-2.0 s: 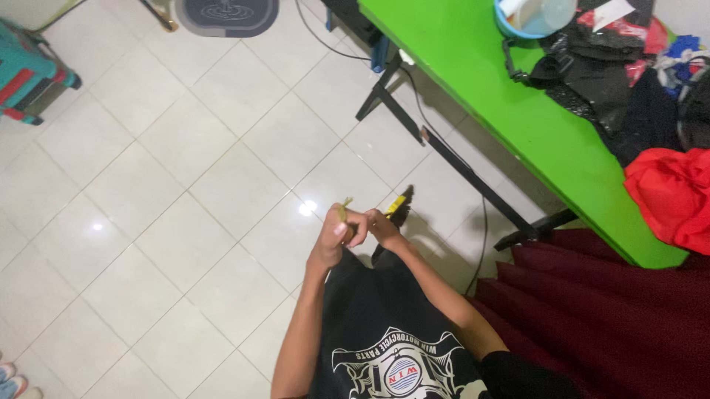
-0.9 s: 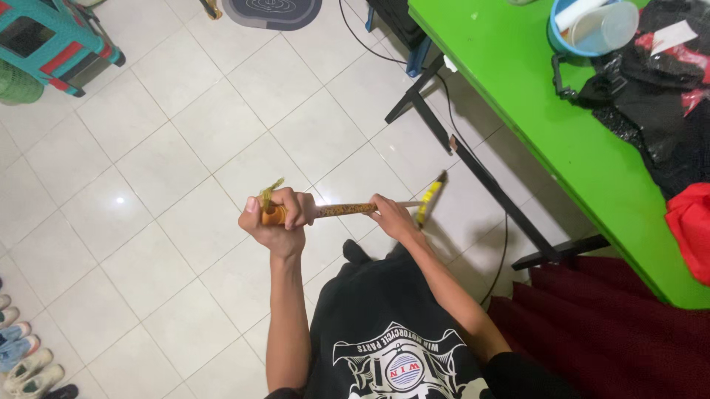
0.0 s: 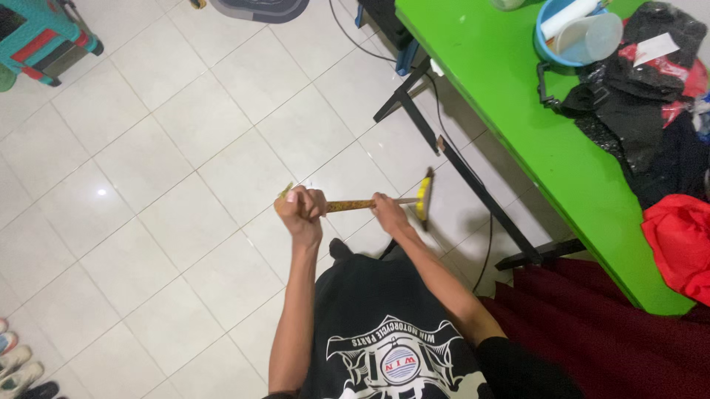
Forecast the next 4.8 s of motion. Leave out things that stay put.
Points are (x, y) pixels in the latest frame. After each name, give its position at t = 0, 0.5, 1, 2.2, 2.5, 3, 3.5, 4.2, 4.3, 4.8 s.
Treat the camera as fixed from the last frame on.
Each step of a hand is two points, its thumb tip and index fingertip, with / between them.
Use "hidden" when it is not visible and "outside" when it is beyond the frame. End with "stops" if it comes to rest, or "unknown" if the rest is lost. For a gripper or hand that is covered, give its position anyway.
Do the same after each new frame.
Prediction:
yellow broom with patterned handle: (364, 204) (396, 180) (405, 130) (350, 81) (331, 70) (334, 64) (360, 57) (371, 54) (373, 50) (358, 37)
left hand: (293, 192)/(303, 216) (335, 172)/(345, 193) (352, 107)/(354, 128) (281, 38)/(287, 63) (260, 15)/(268, 48) (263, 17)/(271, 49) (298, 25)/(306, 50) (332, 22)/(328, 42) (337, 25)/(334, 42) (334, 3)/(322, 15)
right hand: (373, 208)/(377, 203) (404, 185)/(404, 175) (416, 140)/(411, 132) (365, 110)/(361, 101) (349, 102)/(346, 92) (353, 88)/(352, 87) (375, 81)/(374, 75) (384, 76)/(384, 67) (383, 73)/(382, 65) (366, 64)/(366, 57)

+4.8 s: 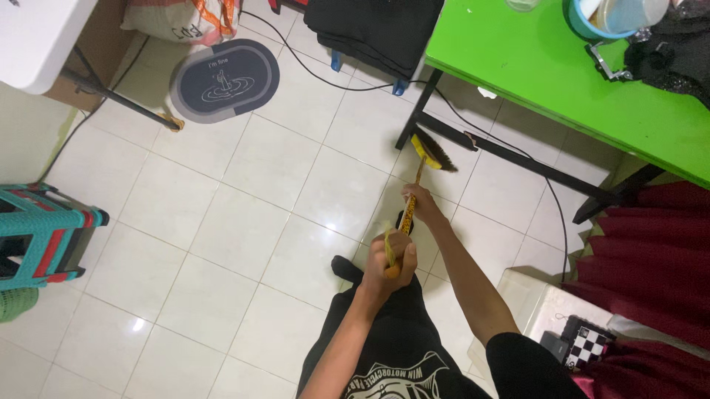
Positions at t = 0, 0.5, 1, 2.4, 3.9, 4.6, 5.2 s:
yellow broom with patterned handle: (409, 208) (402, 223) (384, 239) (491, 357) outside (517, 393) (489, 329)
left hand: (415, 248)/(406, 263) (405, 249)/(391, 272) (366, 258)/(368, 278) outside outside outside (470, 373)/outside
right hand: (403, 196)/(402, 191) (397, 209)/(392, 206) (387, 228)/(385, 224) (477, 316)/(462, 305) (512, 374)/(513, 366) (494, 342)/(490, 337) (472, 314)/(473, 299)

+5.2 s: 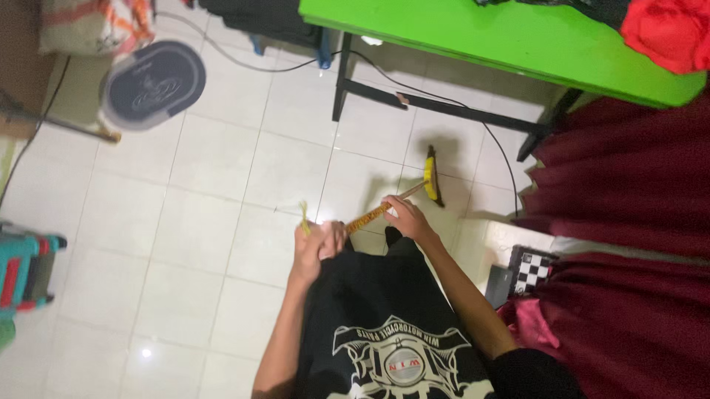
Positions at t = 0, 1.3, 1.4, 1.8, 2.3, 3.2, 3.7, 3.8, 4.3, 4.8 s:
yellow broom with patterned handle: (377, 212) (488, 171) (491, 167) (499, 165) (508, 172) (519, 173) (515, 180) (514, 181) (506, 182) (488, 188)
left hand: (322, 220)/(318, 254) (481, 146)/(473, 168) (480, 136)/(479, 163) (485, 127)/(491, 151) (507, 131)/(502, 157) (538, 130)/(526, 162) (546, 138)/(524, 178) (529, 142)/(518, 180) (503, 156)/(499, 187) (483, 160)/(480, 195)
right hand: (384, 218)/(385, 205) (481, 181)/(489, 168) (486, 178)/(492, 168) (491, 176)/(496, 170) (494, 180)/(497, 172) (486, 186)/(490, 169) (486, 187)/(483, 179) (492, 189)/(488, 181) (493, 188)/(490, 178) (472, 196)/(467, 185)

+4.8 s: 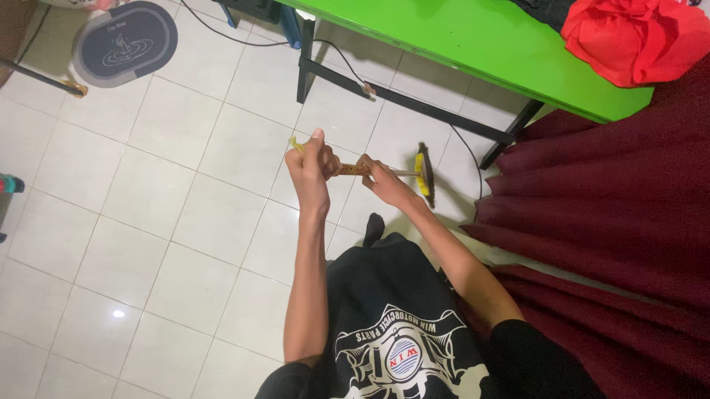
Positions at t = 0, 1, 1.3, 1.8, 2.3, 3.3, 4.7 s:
yellow broom with patterned handle: (357, 170) (350, 177) (324, 188) (306, 212) (384, 175) (404, 167) (399, 144)
left hand: (316, 132)/(314, 170) (309, 144)/(307, 175) (279, 159)/(277, 193) (234, 196)/(239, 232) (349, 166)/(351, 196) (377, 139)/(378, 182) (381, 133)/(387, 178)
right hand: (363, 180)/(360, 167) (361, 181)/(359, 176) (338, 190)/(336, 183) (328, 212)/(324, 201) (391, 174)/(385, 170) (396, 175)/(388, 165) (378, 169)/(378, 170)

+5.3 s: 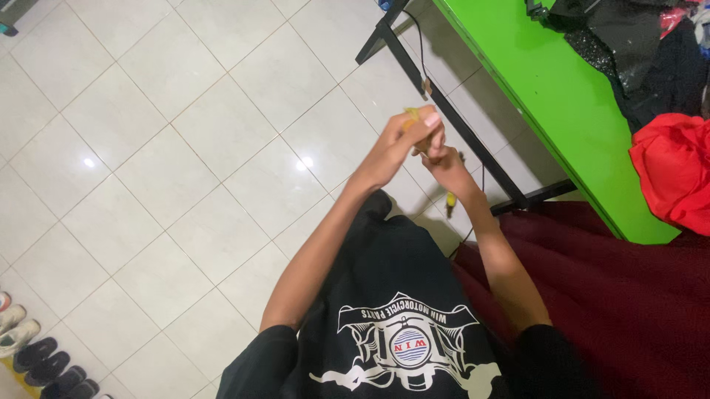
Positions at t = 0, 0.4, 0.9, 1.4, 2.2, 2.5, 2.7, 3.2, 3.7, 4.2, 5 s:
yellow broom with patterned handle: (430, 155) (421, 162) (343, 162) (277, 86) (325, 88) (310, 82) (299, 82) (336, 105) (342, 104) (297, 75) (264, 70)
left hand: (428, 117)/(436, 145) (435, 122)/(409, 152) (340, 85)/(314, 116) (209, 14)/(201, 58) (282, 51)/(273, 81) (270, 45)/(259, 78) (248, 41)/(239, 78) (298, 88)/(288, 111) (313, 94)/(294, 106) (274, 57)/(250, 82) (234, 16)/(205, 58)
right hand: (423, 159)/(423, 158) (413, 164)/(413, 168) (351, 122)/(356, 113) (299, 101)/(298, 95) (340, 97)/(338, 90) (324, 95)/(317, 81) (317, 98)/(311, 85) (355, 118)/(351, 110) (362, 115)/(354, 110) (311, 90)/(309, 88) (282, 89)/(285, 93)

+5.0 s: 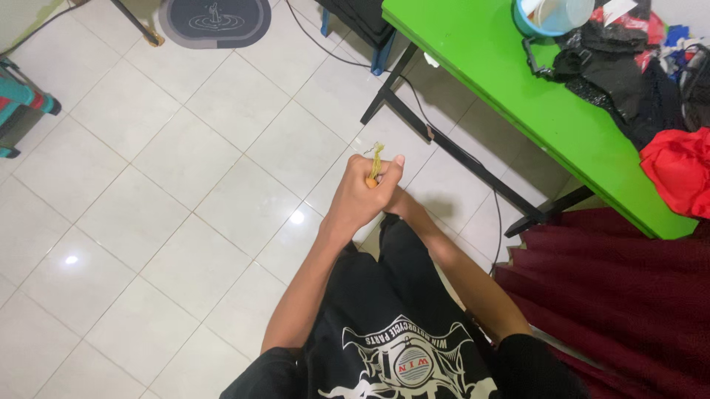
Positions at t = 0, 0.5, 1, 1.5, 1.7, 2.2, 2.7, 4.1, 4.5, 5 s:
yellow broom with patterned handle: (373, 182) (367, 194) (394, 197) (416, 255) (425, 281) (429, 244) (408, 236) (353, 211) (374, 179) (378, 182)
left hand: (403, 159)/(371, 193) (400, 179)/(374, 210) (392, 186)/(398, 209) (424, 261)/(435, 279) (423, 315)/(432, 331) (411, 272)/(422, 294) (382, 264)/(391, 288) (306, 234)/(319, 257) (336, 190)/(348, 212) (342, 190)/(356, 212)
right hand: (360, 187)/(363, 190) (362, 194)/(366, 196) (386, 199)/(378, 187) (401, 247)/(389, 240) (409, 265)/(406, 263) (420, 230)/(419, 231) (401, 221)/(399, 223) (358, 202)/(353, 201) (376, 171)/(372, 171) (379, 179)/(370, 181)

